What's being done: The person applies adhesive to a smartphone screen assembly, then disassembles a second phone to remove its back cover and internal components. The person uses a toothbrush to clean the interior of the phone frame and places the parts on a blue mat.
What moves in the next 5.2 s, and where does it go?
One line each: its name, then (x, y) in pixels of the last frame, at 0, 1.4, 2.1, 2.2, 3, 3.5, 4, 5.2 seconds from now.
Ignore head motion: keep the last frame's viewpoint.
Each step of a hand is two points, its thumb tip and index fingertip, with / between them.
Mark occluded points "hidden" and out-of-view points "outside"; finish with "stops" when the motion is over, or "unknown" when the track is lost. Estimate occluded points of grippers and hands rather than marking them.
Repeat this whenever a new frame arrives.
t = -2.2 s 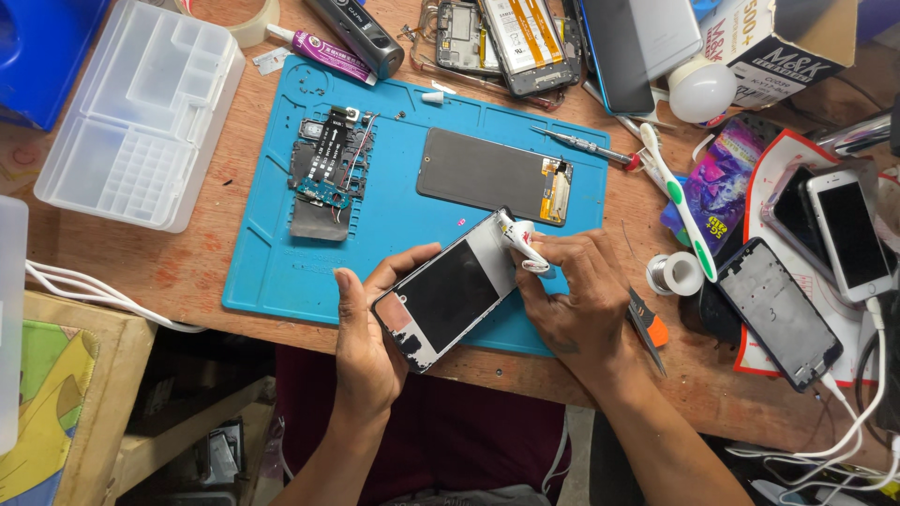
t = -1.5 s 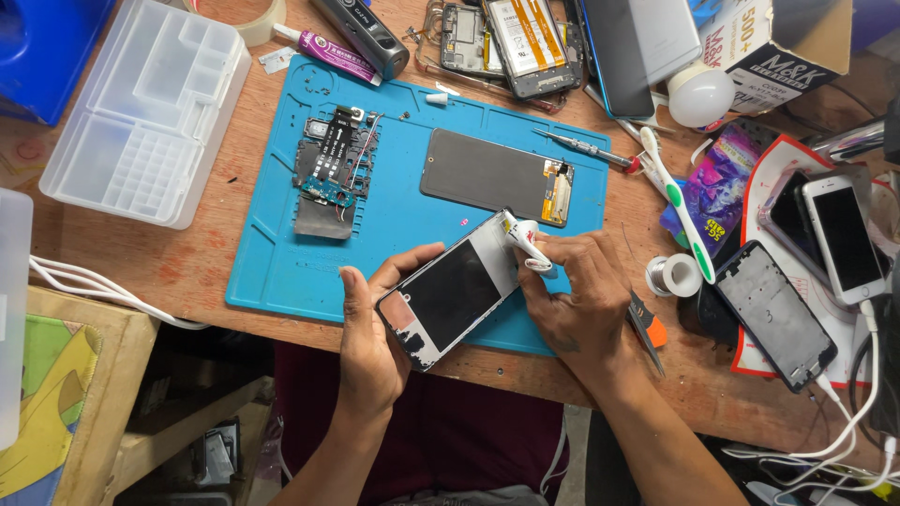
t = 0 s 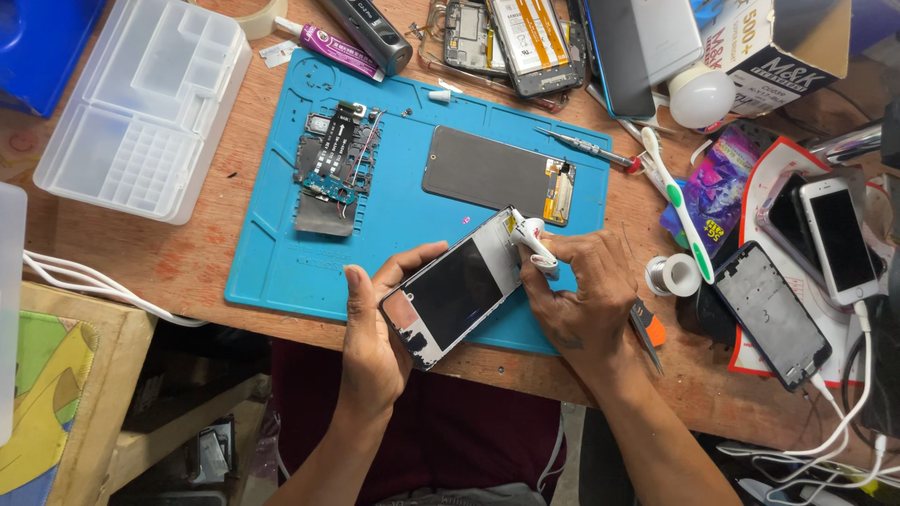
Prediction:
phone frame with black and silver interior: (457, 288) (459, 289) (458, 300) (462, 296) (476, 298) stops
white adhesive tube: (536, 243) (612, 231) (658, 258) (667, 265) (747, 298) (773, 230) (725, 227) (674, 187)
small white tube cap: (440, 96) (440, 96) (440, 96) (440, 96) (440, 96) (440, 96) hidden (563, 132)
left hand: (347, 271)/(442, 253) (346, 270)/(443, 252) (357, 263)/(449, 262) (366, 256)/(447, 264) (404, 269)/(406, 236) (456, 300)/(406, 256) (447, 127)/(436, 123) (576, 139)/(576, 128)
right hand: (526, 252)/(542, 251) (592, 238)/(622, 236) (686, 271)/(643, 252) (694, 283)/(650, 268) (758, 329)/(727, 294) (792, 255)/(757, 232) (753, 238)/(715, 235) (697, 194)/(672, 169)

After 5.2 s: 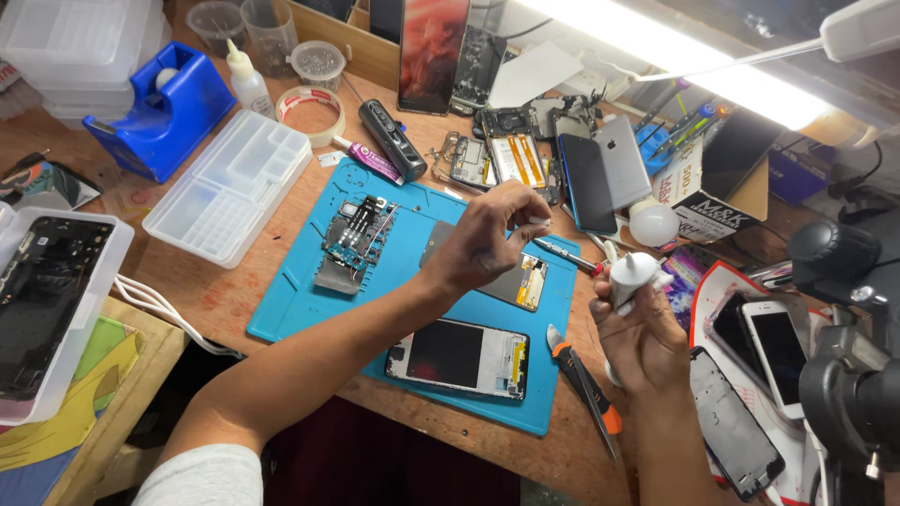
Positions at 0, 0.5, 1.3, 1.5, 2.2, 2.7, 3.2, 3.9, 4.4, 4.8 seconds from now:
white adhesive tube: (634, 278) (616, 273) (612, 276) (609, 275) (611, 273) (611, 278) stops
small white tube cap: (543, 225) (543, 236) (548, 239) (550, 242) (550, 246) (553, 253) (558, 257) (560, 257) (560, 258) (560, 265)
left hand: (543, 228)/(543, 219) (544, 236)/(543, 225) (547, 242)/(544, 233) (550, 248)/(546, 236) (553, 254)/(551, 240) (558, 258)/(550, 251) (560, 257)/(560, 248) (568, 258)/(564, 253) (569, 257)/(564, 253) (563, 264)/(558, 261)
right hand: (652, 286)/(632, 263) (644, 272)/(613, 260) (634, 271)/(606, 262) (631, 273)/(605, 262) (638, 275)/(609, 265) (626, 283)/(605, 266) (628, 279)/(605, 264) (623, 275)/(604, 266) (622, 276)/(604, 267) (601, 285)/(599, 267)

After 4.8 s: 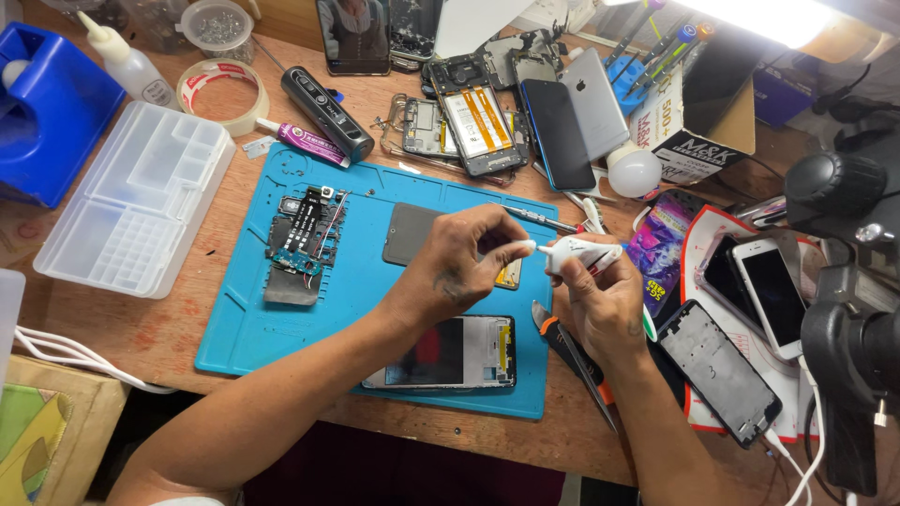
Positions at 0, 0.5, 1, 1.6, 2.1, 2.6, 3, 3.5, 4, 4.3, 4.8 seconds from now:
white adhesive tube: (581, 256) (570, 260) (566, 267) (568, 266) (569, 267) (556, 267) (553, 256) (238, 239) (199, 313) (201, 313) (189, 310)
small white tube cap: (526, 246) (526, 257) (522, 266) (525, 263) (529, 262) (548, 247) (564, 234) (248, 200) (180, 276) (182, 277) (181, 270)
left hand: (529, 249)/(523, 246) (537, 272)/(536, 251) (521, 268)/(521, 265) (526, 265)/(513, 257) (532, 261)/(520, 265) (529, 256)/(523, 248) (557, 290)/(557, 240) (233, 249)/(215, 194) (179, 324)/(162, 303) (185, 324)/(160, 306) (196, 324)/(158, 317)
right hand: (571, 264)/(566, 242) (547, 282)/(557, 247) (547, 284)/(550, 259) (548, 284)/(556, 256) (551, 278)/(558, 252) (568, 274)/(559, 257) (568, 277)/(555, 253) (591, 264)/(579, 253) (597, 259)/(606, 242) (544, 298)/(554, 270) (545, 373)/(562, 320)

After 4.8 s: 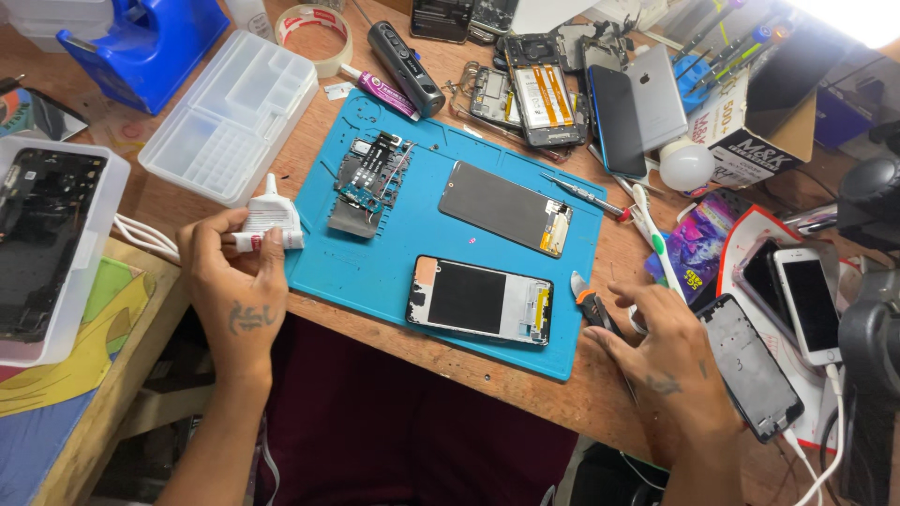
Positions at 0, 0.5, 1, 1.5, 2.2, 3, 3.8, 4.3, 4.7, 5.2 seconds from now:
small white tube cap: (270, 184) (250, 179) stops
black opened phone body: (42, 245) (42, 245) (42, 245) (42, 245) (33, 229) outside outside outside outside outside
left hand: (280, 231)/(250, 218) (234, 258)/(210, 248) outside outside (59, 327)/(18, 301) outside outside outside outside outside
right hand: (590, 332)/(613, 285) (599, 297)/(611, 273) (579, 263)/(593, 245) (587, 256)/(602, 238) (591, 253)/(604, 238) (596, 251)/(609, 237) (600, 250)/(611, 234) (602, 246)/(612, 231) (418, 327)/(420, 299) outside

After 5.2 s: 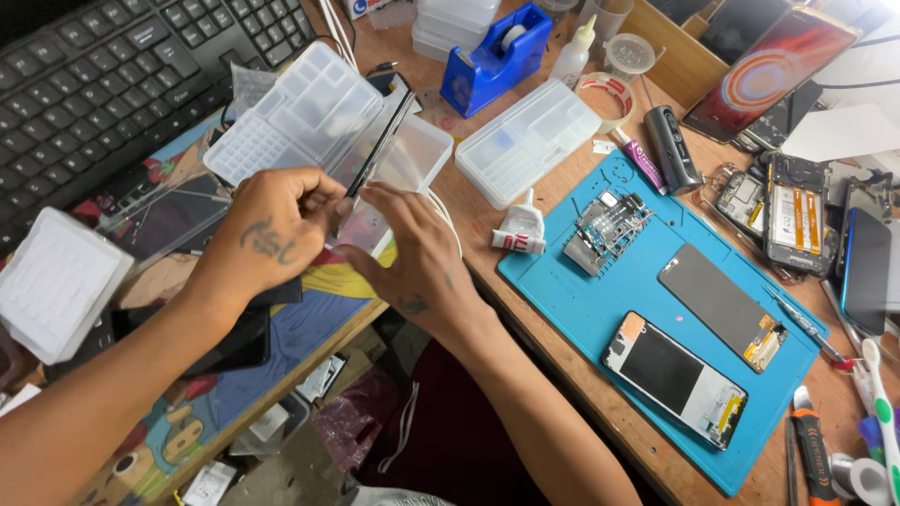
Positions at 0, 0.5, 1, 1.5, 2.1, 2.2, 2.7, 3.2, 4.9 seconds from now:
black opened phone body: (380, 143) (379, 139) (385, 145) (377, 158) (379, 168) (383, 168) (365, 190) stops
left hand: (345, 206)/(343, 204) (345, 211)/(345, 201) (350, 219)/(348, 204) (350, 223)/(354, 210) (372, 247)/(360, 237) (371, 248)/(360, 241) (491, 378)/(459, 395) (345, 362)/(313, 343) outside
right hand: (343, 252)/(366, 188) (349, 235)/(358, 187) (356, 241)/(360, 192) (362, 247)/(372, 206) (441, 257)/(452, 233) (456, 264)/(467, 241) (540, 297)/(555, 275) (556, 310)/(568, 292) (542, 307)/(550, 289)

